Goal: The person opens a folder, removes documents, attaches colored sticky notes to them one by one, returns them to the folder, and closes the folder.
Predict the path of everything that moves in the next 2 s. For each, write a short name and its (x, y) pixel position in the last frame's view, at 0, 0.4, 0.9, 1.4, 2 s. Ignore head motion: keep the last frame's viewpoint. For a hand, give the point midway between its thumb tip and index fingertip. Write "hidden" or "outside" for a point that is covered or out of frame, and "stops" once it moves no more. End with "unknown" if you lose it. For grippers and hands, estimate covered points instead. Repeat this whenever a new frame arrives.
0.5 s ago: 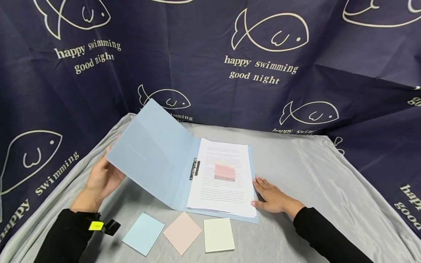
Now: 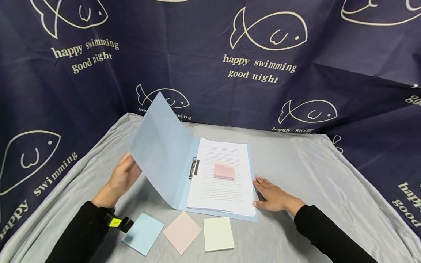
light blue folder: (183, 165) (191, 165) (213, 160) (222, 168) (220, 174)
left hand: (137, 146) (184, 147) (218, 163) (235, 188) (235, 202)

